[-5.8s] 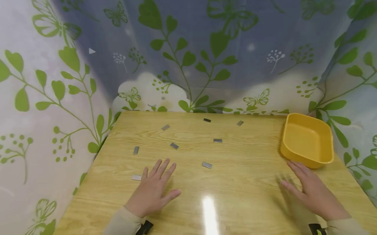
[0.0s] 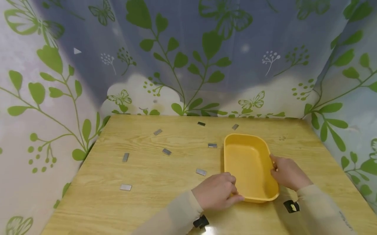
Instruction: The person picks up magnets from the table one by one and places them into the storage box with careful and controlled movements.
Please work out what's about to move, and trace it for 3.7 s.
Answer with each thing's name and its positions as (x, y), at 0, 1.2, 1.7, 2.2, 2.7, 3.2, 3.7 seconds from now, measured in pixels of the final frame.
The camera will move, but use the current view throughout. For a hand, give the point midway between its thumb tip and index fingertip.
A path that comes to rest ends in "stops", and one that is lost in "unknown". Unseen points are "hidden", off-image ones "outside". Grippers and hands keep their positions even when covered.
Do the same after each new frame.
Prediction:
yellow plastic storage box: (250, 168) (250, 170) (248, 175) stops
left hand: (237, 195) (228, 175) (226, 178) stops
right hand: (266, 159) (259, 141) (261, 146) (261, 147) (256, 131) (242, 120) (236, 122)

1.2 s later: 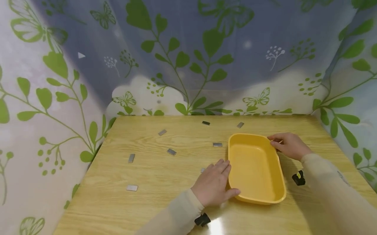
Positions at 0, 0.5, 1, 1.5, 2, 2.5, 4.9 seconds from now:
right hand: (265, 139) (266, 145) (267, 146) (261, 129) (246, 118) (241, 120) unknown

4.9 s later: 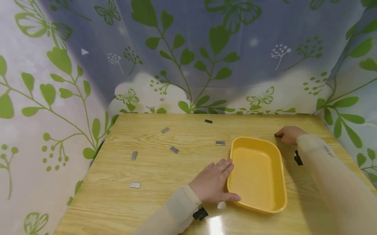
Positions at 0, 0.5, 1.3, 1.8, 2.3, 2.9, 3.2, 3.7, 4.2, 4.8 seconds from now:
small rectangular silver magnet: hidden (282, 139) (283, 139) (281, 138) (281, 139) (283, 139) (283, 139) (288, 143) (286, 144) (283, 144)

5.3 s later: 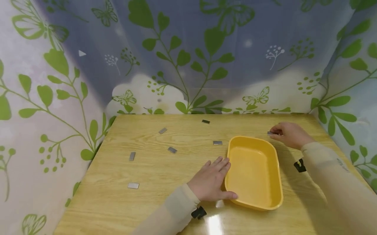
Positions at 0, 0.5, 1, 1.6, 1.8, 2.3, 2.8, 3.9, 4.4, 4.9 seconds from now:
small rectangular silver magnet: (272, 133) (252, 139) (242, 143) (236, 153) stops
right hand: (265, 135) (247, 138) (237, 141) (233, 149) (233, 150) (236, 152) stops

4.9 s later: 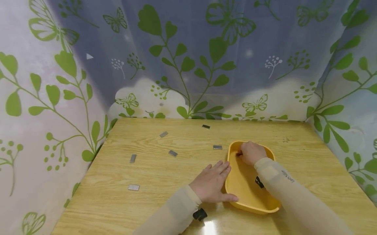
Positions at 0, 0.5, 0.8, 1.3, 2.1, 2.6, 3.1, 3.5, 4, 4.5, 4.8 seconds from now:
yellow plastic storage box: (252, 177) (252, 177) (252, 177) (252, 177) (253, 174) (253, 165) (251, 155) (250, 150) (249, 147) stops
small rectangular silver magnet: (239, 154) (240, 135) stops
right hand: (236, 154) (244, 143) (258, 149) (270, 165) (270, 163) (269, 154) (267, 144) (266, 140) (264, 137) (268, 147) (267, 149)

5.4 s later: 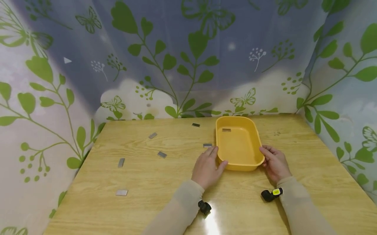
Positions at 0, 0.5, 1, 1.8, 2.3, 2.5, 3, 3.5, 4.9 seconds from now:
small rectangular silver magnet: (121, 193) (121, 193) (121, 193) (121, 193) (121, 193) (121, 193) (121, 193) (123, 189) (161, 183)
left hand: (221, 152) (222, 155) (221, 155) (204, 144) (166, 151) (152, 157) (128, 183) (128, 187) (163, 179)

